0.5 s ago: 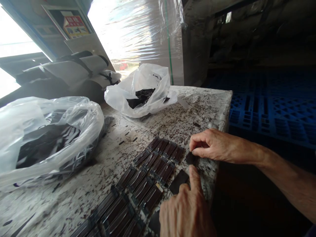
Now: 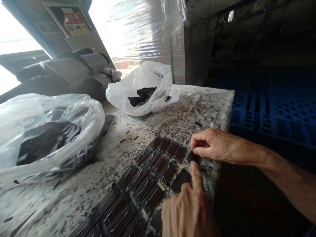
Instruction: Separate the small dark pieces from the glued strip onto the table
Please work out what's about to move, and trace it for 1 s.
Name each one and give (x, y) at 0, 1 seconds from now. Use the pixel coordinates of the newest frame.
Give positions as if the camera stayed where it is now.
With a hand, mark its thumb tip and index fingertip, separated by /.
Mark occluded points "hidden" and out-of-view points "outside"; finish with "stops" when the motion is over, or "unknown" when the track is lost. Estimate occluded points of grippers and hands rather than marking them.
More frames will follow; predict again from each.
right hand: (196, 150)/(196, 156) (195, 144)/(200, 149)

